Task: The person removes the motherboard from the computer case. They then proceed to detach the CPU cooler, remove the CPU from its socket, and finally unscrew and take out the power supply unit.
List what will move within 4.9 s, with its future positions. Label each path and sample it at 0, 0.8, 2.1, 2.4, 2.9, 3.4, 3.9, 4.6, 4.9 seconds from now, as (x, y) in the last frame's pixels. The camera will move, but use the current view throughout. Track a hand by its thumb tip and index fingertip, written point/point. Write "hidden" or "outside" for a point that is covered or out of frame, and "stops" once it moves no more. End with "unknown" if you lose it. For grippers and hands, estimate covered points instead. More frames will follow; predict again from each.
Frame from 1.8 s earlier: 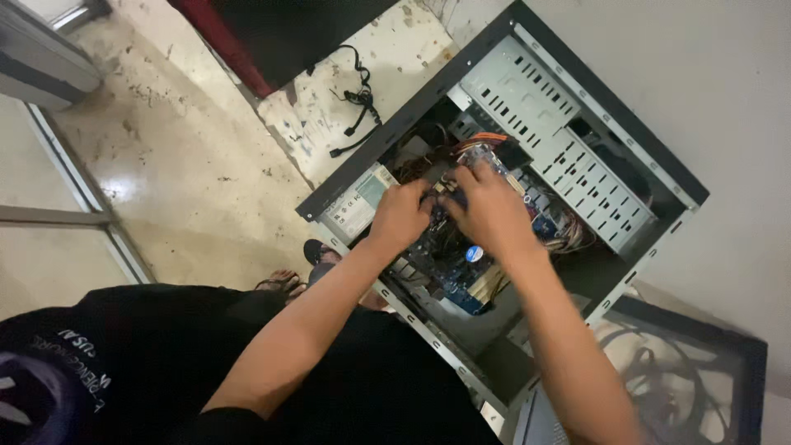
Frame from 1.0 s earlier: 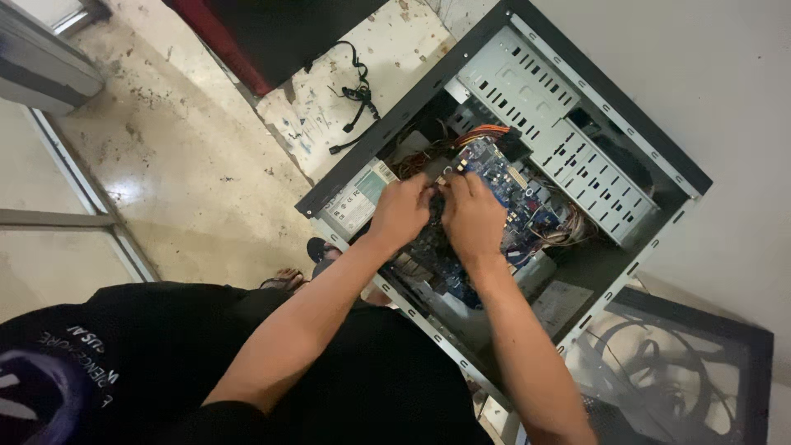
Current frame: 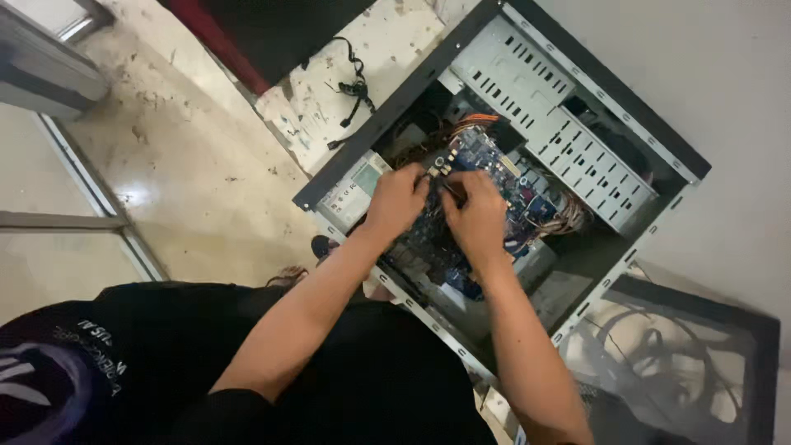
left hand: (425, 177)/(425, 178) (423, 174)/(428, 172) (424, 183)/(420, 182) (422, 180)/(417, 179) (420, 179)/(418, 183) (420, 188)/(417, 181) (425, 188)/(418, 196) (417, 175)/(421, 178) (423, 177)/(419, 176)
right hand: (441, 193)/(449, 183) (453, 185)/(452, 181) (432, 184)/(436, 172) (434, 182)/(442, 172) (433, 179)/(441, 173) (438, 184)/(440, 171) (438, 182)/(447, 177) (430, 178)/(436, 168) (437, 174)/(440, 173)

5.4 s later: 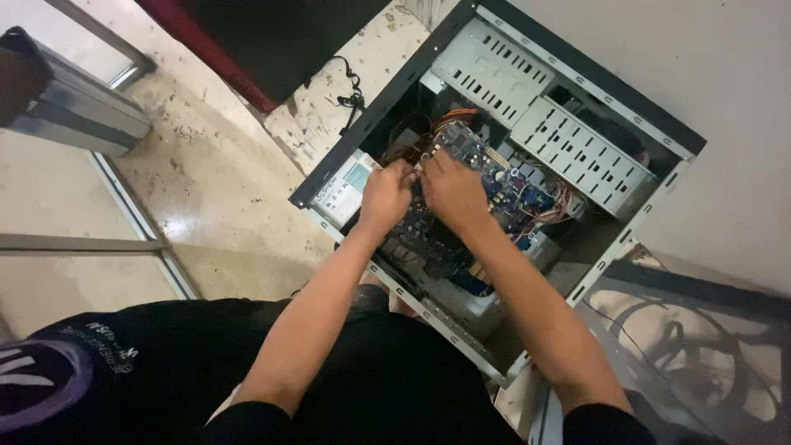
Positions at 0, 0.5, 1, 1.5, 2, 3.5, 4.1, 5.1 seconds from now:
left hand: (412, 173)/(412, 176) (419, 178)/(417, 186) (420, 168)/(423, 170) (417, 169)/(418, 171) (418, 179)/(421, 178) (422, 179)/(421, 169) stops
right hand: (422, 175)/(427, 168) (429, 176)/(430, 188) (428, 163)/(429, 174) (429, 167)/(430, 171) (426, 178)/(426, 180) (436, 190)/(436, 174) (440, 178)/(438, 171) (424, 176)/(429, 169)

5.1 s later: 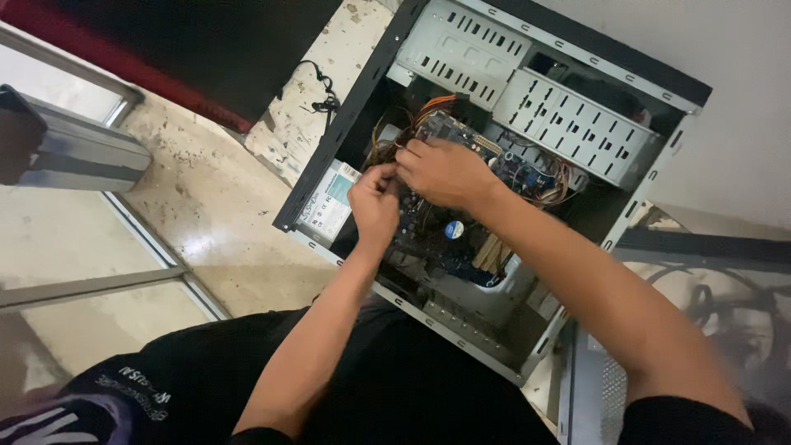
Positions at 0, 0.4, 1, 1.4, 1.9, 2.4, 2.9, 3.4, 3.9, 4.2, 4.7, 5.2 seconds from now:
right hand: (407, 178)/(411, 171) (403, 169)/(410, 171) (409, 175)/(413, 164) (413, 167)/(420, 161) (413, 176)/(418, 170) (415, 170)/(420, 164) (424, 183)/(425, 167) (417, 178)/(421, 184) (412, 183)/(414, 185) (411, 185)/(419, 179) (407, 177)/(409, 166) (407, 176)/(412, 167)

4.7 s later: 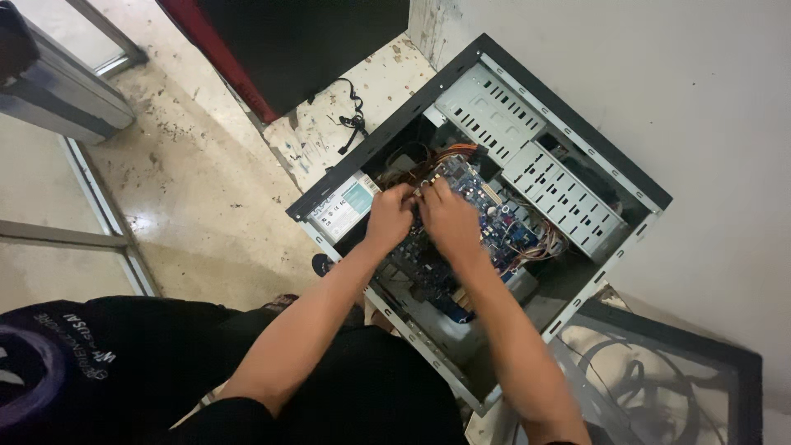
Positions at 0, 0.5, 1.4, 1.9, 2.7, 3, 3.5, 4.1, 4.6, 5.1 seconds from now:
blue motherboard with CPU cooler: (456, 237) (457, 239) (455, 235) (456, 232) (453, 236) (453, 233) (431, 212) (418, 209) stops
left hand: (412, 198)/(418, 194) (411, 197)/(416, 197) (407, 197)/(412, 194) (409, 194)/(415, 197) (418, 199)/(418, 186) (416, 202)/(415, 194) (405, 178)/(404, 171) (389, 173)/(386, 158) (415, 255)/(415, 211) (413, 242)/(422, 196)
right hand: (420, 200)/(425, 191) (420, 200)/(425, 193) (416, 200)/(423, 189) (426, 206)/(435, 209) (432, 199)/(424, 213) (425, 210)/(423, 205) (420, 191)/(423, 198) (412, 188)/(416, 182) (459, 218)/(457, 203) (457, 258)/(453, 248)

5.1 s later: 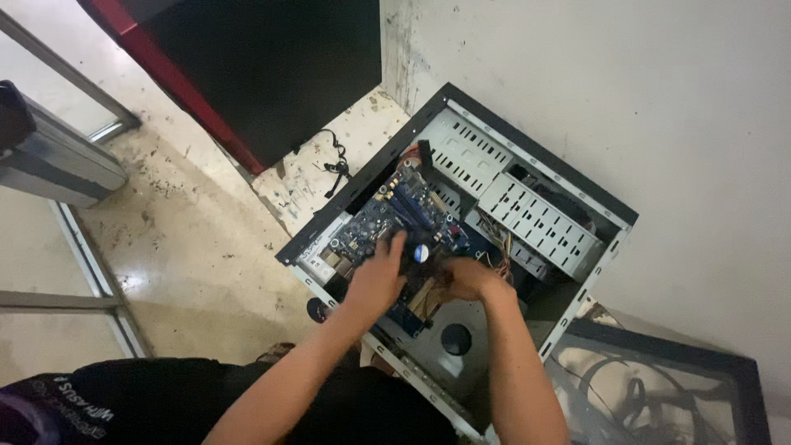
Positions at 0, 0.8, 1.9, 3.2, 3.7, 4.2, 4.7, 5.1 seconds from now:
left hand: (399, 279)/(404, 234) (322, 263)/(331, 256) (343, 284)/(348, 258) (392, 307)/(390, 288) (379, 269)/(369, 230) (372, 270)/(366, 219) (357, 241)/(340, 206) (360, 235)/(337, 208)
right hand: (444, 291)/(440, 281) (427, 270)/(423, 264) (417, 326)/(409, 318) (431, 343)/(438, 332) (421, 326)/(427, 336) (427, 331)/(431, 332) (442, 323)/(446, 330) (447, 323)/(445, 333)

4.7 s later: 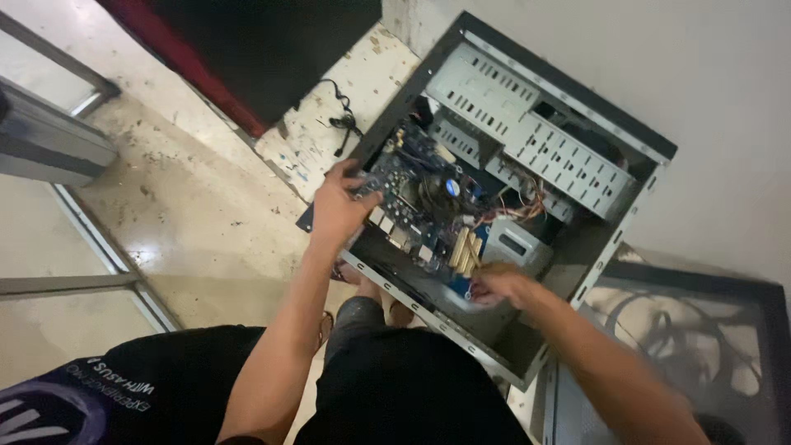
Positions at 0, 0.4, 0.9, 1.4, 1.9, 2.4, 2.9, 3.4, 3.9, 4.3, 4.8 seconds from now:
blue motherboard with CPU cooler: (426, 208) (434, 211) (430, 210) (430, 212) (429, 210) (428, 217) (424, 220) (424, 215) (430, 221) (448, 229) (446, 223)
bundle of multicolored wires: (519, 200) (519, 200) (519, 200) (519, 200) (519, 200) (519, 200) (519, 200) (519, 200) (527, 215) (528, 217) (531, 210)
left hand: (382, 197)/(359, 161) (385, 190)/(357, 163) (393, 197)/(361, 175) (394, 198)/(364, 174) (393, 197)/(365, 176) (393, 195)/(365, 175) (386, 211)/(362, 185) (378, 222)/(350, 194) (388, 212)/(364, 187) (408, 212)/(387, 194) (532, 263)/(512, 222)
right hand: (469, 272)/(472, 278) (479, 273)/(475, 282) (475, 278)/(473, 283) (479, 282)/(476, 296) (476, 299)/(478, 285) (471, 296)/(474, 296) (464, 297)/(468, 300) (487, 257)/(503, 249) (527, 213)/(523, 211) (523, 224)/(533, 215) (528, 220)/(539, 213)

